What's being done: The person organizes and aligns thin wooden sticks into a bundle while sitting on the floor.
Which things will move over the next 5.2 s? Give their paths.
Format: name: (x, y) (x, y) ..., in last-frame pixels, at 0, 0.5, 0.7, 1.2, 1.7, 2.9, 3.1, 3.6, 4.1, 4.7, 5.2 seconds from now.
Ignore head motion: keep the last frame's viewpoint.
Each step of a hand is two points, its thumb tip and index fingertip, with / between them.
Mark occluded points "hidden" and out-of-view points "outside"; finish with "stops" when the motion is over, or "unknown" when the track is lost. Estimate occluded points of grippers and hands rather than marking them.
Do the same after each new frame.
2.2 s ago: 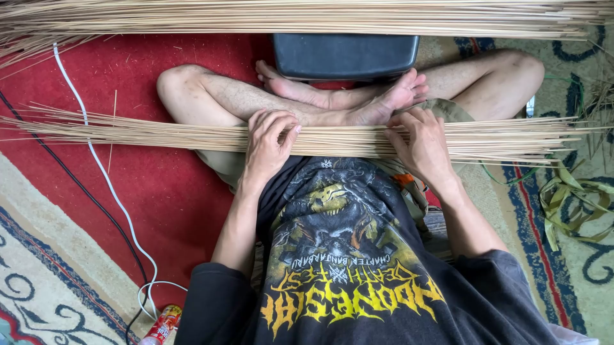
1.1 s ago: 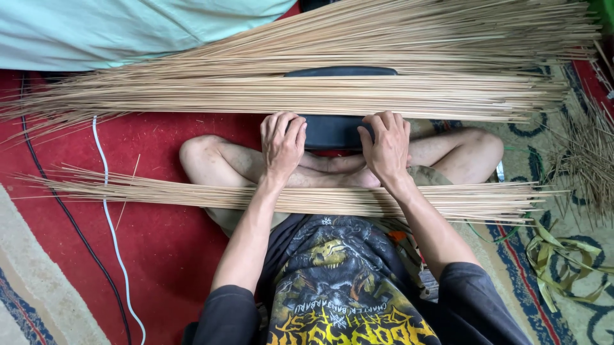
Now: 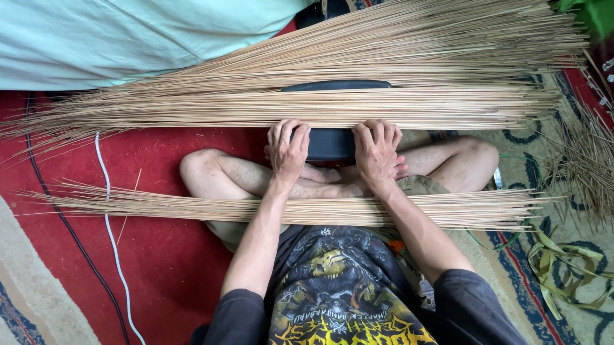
single thin wooden stick: hidden (323, 125) (323, 125) (322, 127) (322, 155) (317, 197) hidden hidden hidden hidden hidden
left hand: (309, 127)/(309, 126) (311, 127)/(310, 125) (311, 127)/(310, 125) (307, 130)/(308, 126) (291, 156)/(291, 153) (284, 197)/(288, 195) (291, 201)/(294, 199) (289, 203)/(293, 203) stops
right hand: (351, 126)/(356, 127) (354, 125)/(357, 125) (355, 127)/(358, 125) (356, 131)/(358, 130) (373, 156)/(375, 154) (359, 203)/(360, 195) (335, 206)/(334, 194) (316, 202)/(319, 202) (333, 189)/(337, 190) (311, 205)/(315, 203) (317, 202)/(321, 201)

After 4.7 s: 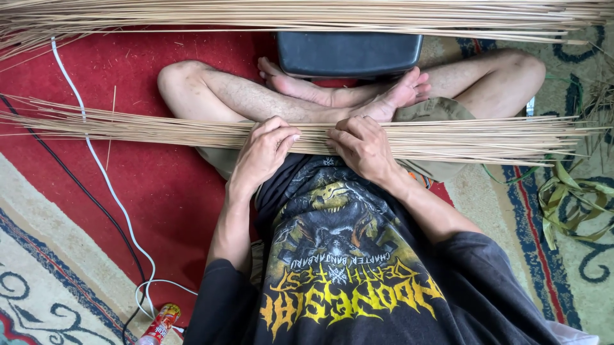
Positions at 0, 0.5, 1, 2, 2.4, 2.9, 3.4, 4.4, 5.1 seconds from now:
left hand: (296, 136)/(302, 136) (293, 137)/(300, 137) (290, 134)/(296, 133) (284, 133)/(287, 127) (287, 135)/(290, 128) (289, 135)/(291, 129) (289, 139)/(294, 134) (310, 102)/(305, 89) (355, 34)/(353, 32)
right hand: (323, 138)/(328, 135) (330, 134)/(334, 133) (361, 114)/(364, 116) (467, 60)/(471, 64) (434, 54)/(453, 39) (382, 67)/(400, 66) (363, 48)/(382, 53) (376, 43)/(382, 56) (375, 47)/(393, 50)

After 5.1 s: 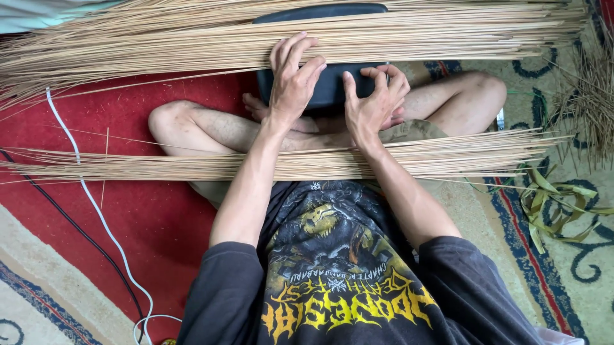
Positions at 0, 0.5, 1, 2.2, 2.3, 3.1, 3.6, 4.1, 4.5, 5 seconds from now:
small bundle of thin wooden sticks: (307, 165) (307, 165) (307, 165) (307, 165) (307, 165) (307, 165) (307, 165) (307, 165) (307, 165) (292, 161)
single thin wooden stick: hidden hidden hidden hidden hidden hidden (313, 65) (303, 89) (295, 118) (291, 140)
left hand: (326, 65)/(324, 63) (326, 63)/(324, 60) (327, 60)/(322, 58) (327, 58)/(322, 57) (327, 58)/(321, 57) (323, 61)/(319, 58) (325, 64)/(324, 58) (290, 91)/(289, 85) (239, 123)/(237, 120) (262, 145)/(262, 143)
right hand: (345, 75)/(362, 76) (344, 65)/(352, 69) (353, 70)/(358, 73) (350, 72)/(356, 70) (351, 75)/(357, 73) (421, 73)/(420, 71) (373, 73)/(388, 54) (364, 88)/(368, 85) (375, 111)/(377, 110) (328, 147)/(326, 133)

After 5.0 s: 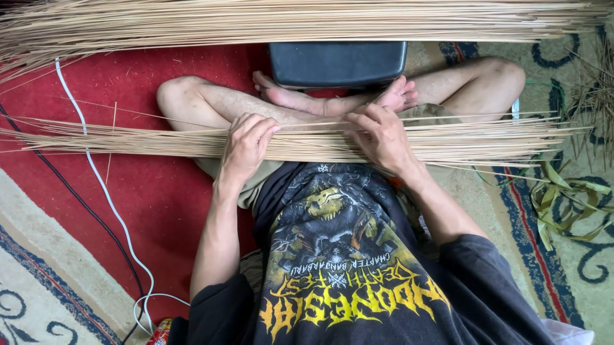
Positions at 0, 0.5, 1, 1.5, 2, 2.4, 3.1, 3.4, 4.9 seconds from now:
left hand: (279, 127)/(279, 125) (280, 133)/(281, 133) (280, 131)/(284, 130) (303, 133)/(305, 129) (299, 131)/(303, 131) (290, 121)/(294, 123) (268, 111)/(272, 122) (249, 98)/(260, 114) (238, 57)/(223, 49)
right hand: (346, 133)/(346, 119) (323, 134)/(325, 131) (333, 123)/(339, 124) (336, 117)/(341, 120) (335, 116)/(339, 118) (333, 119)/(337, 118) (344, 121)/(350, 122) (343, 126)/(350, 127) (446, 63)/(457, 51)

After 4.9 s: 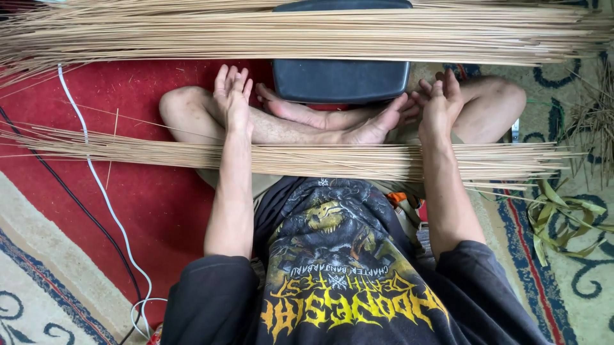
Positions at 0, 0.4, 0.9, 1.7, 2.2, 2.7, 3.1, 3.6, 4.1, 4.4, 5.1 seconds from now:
single thin wooden stick: hidden hidden hidden hidden (293, 65) (288, 81) (275, 109) (268, 132) (276, 149) hidden hidden
left hand: (239, 74)/(225, 66) (249, 78)/(241, 73) (269, 75)/(256, 66) (312, 69)/(312, 66) (313, 68)/(313, 67) (315, 81)/(313, 76) (299, 111)/(300, 106) (299, 135)/(297, 130) (301, 149)/(298, 146) (299, 152)/(299, 150) (297, 168)/(297, 150)
right hand: (441, 83)/(451, 72) (443, 79)/(454, 74) (432, 83)/(453, 79) (380, 70)/(385, 67) (380, 68)/(383, 70) (380, 79)/(384, 81) (372, 107)/(374, 104) (371, 136)/(371, 132) (367, 149)/(370, 147) (364, 155)/(368, 153) (358, 174)/(361, 155)

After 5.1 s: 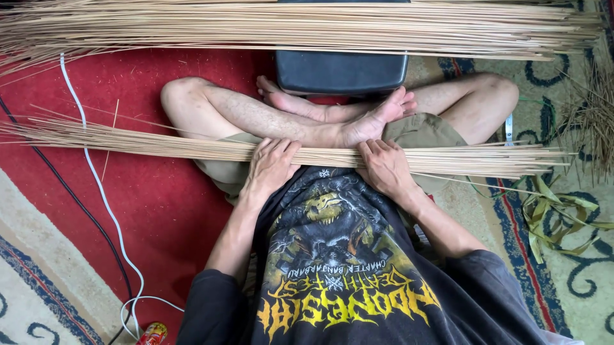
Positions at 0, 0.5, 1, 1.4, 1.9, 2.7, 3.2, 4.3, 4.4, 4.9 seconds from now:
small bundle of thin wooden sticks: (312, 156) (310, 159) (309, 163) (308, 164) (307, 164) (305, 168) (305, 167) (306, 159) stops
left hand: (299, 162)/(299, 144) (297, 160)/(294, 150) (287, 165)/(286, 156) (295, 151)/(289, 156) (287, 172)/(288, 158) (285, 171)/(289, 159) (286, 169)/(287, 164) (293, 167)/(295, 162) stops
right hand: (361, 169)/(364, 150) (358, 173)/(360, 155) (357, 173)/(357, 164) (350, 181)/(357, 170) (362, 173)/(359, 158) (360, 172)/(354, 162) (357, 174)/(350, 153) (334, 162)/(331, 162) (334, 162)/(331, 163) (335, 160)/(340, 159)

